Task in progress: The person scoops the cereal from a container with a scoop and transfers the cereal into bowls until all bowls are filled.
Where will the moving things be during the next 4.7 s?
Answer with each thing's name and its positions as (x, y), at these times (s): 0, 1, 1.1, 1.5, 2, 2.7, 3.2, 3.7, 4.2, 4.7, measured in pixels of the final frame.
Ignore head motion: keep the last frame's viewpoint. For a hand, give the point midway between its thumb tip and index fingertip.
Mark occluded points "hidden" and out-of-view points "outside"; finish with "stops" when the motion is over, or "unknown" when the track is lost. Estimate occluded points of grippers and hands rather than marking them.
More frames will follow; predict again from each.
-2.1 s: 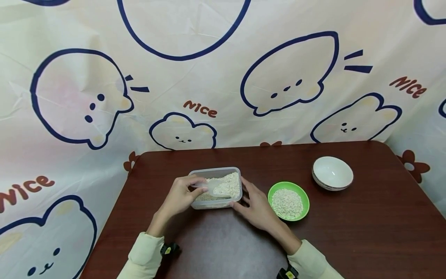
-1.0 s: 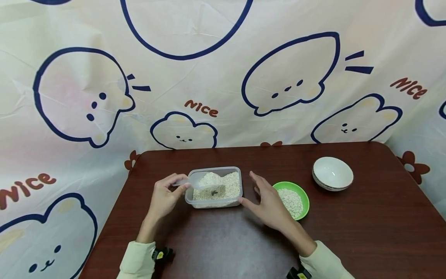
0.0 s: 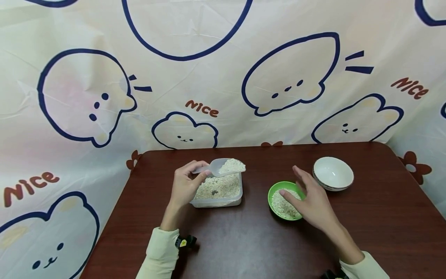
translucent plastic scoop: (220, 167) (268, 163) (274, 163) (292, 163) (309, 163) (313, 165) (317, 162) (315, 160) (294, 155) (257, 160)
left hand: (206, 169) (255, 164) (261, 164) (281, 164) (298, 162) (304, 162) (311, 158) (307, 157) (286, 155) (245, 161)
right hand: (283, 179) (330, 178) (332, 178) (338, 176) (339, 175) (337, 177) (337, 177) (337, 177) (341, 175) (335, 173)

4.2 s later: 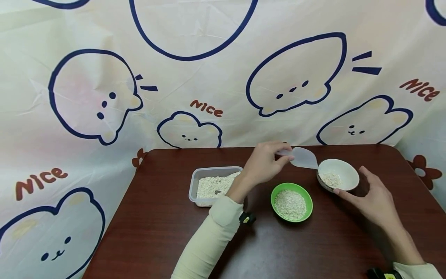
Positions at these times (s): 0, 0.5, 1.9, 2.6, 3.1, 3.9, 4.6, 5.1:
translucent plastic scoop: (298, 157) (261, 161) (197, 176) (202, 178) (213, 177) (219, 177) stops
left hand: (290, 156) (248, 161) (186, 176) (193, 177) (205, 177) (210, 177) (214, 178) (211, 178)
right hand: (346, 177) (340, 175) (269, 182) (242, 189) (235, 189) stops

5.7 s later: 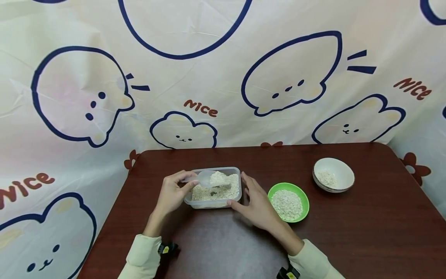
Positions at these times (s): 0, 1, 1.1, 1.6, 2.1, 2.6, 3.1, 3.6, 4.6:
translucent plastic scoop: (205, 178) (205, 173) (209, 172) (222, 167) (239, 166) (252, 164) (268, 163) (287, 163) (310, 165)
left hand: (194, 179) (193, 176) (195, 175) (209, 170) (226, 167) (239, 165) (256, 165) (275, 164) (300, 164)
right hand: (231, 186) (241, 183) (243, 182) (256, 181) (271, 180) (286, 179) (303, 177) (317, 175) (343, 178)

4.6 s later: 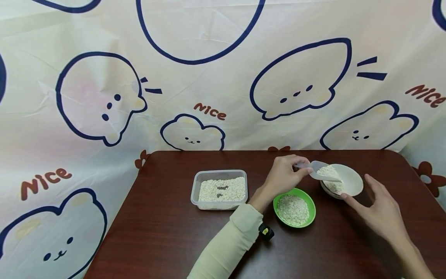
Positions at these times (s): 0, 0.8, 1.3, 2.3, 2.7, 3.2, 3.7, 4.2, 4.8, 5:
translucent plastic scoop: (318, 170) (321, 173) (323, 173) (325, 171) (325, 170) (313, 166) (277, 164) (246, 168) (216, 174) (208, 175)
left hand: (307, 169) (313, 170) (315, 169) (317, 167) (316, 167) (303, 164) (267, 165) (236, 170) (205, 175) (197, 177)
right hand: (351, 184) (347, 186) (347, 186) (347, 186) (348, 186) (350, 186) (341, 182) (309, 181) (277, 185) (268, 186)

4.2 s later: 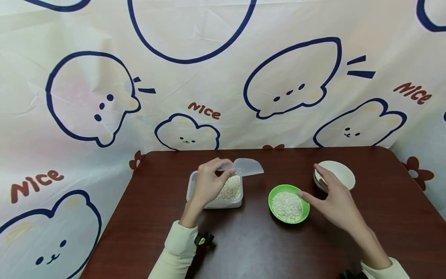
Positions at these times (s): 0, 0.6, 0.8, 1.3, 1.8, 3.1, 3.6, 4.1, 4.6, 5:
translucent plastic scoop: (241, 167) (211, 173) (204, 175) (197, 180) (193, 184) (206, 192) (215, 191) (218, 191) (214, 188) (209, 184)
left hand: (231, 168) (200, 174) (192, 176) (184, 181) (182, 184) (196, 191) (207, 191) (211, 190) (204, 188) (198, 185)
right hand: (302, 178) (272, 182) (263, 184) (245, 190) (233, 194) (232, 191) stops

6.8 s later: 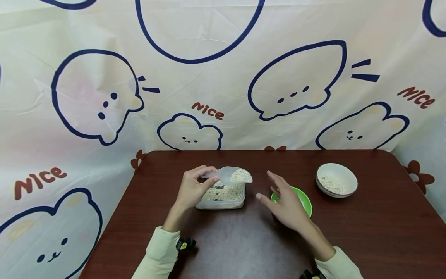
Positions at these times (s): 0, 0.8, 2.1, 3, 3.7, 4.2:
translucent plastic scoop: (226, 175) (258, 168) (308, 168) (318, 169) (320, 168) (315, 164)
left hand: (215, 176) (247, 168) (297, 166) (311, 165) (313, 163) (305, 161)
right hand: (258, 183) (288, 182) (345, 183) (342, 185) (342, 184) (346, 182)

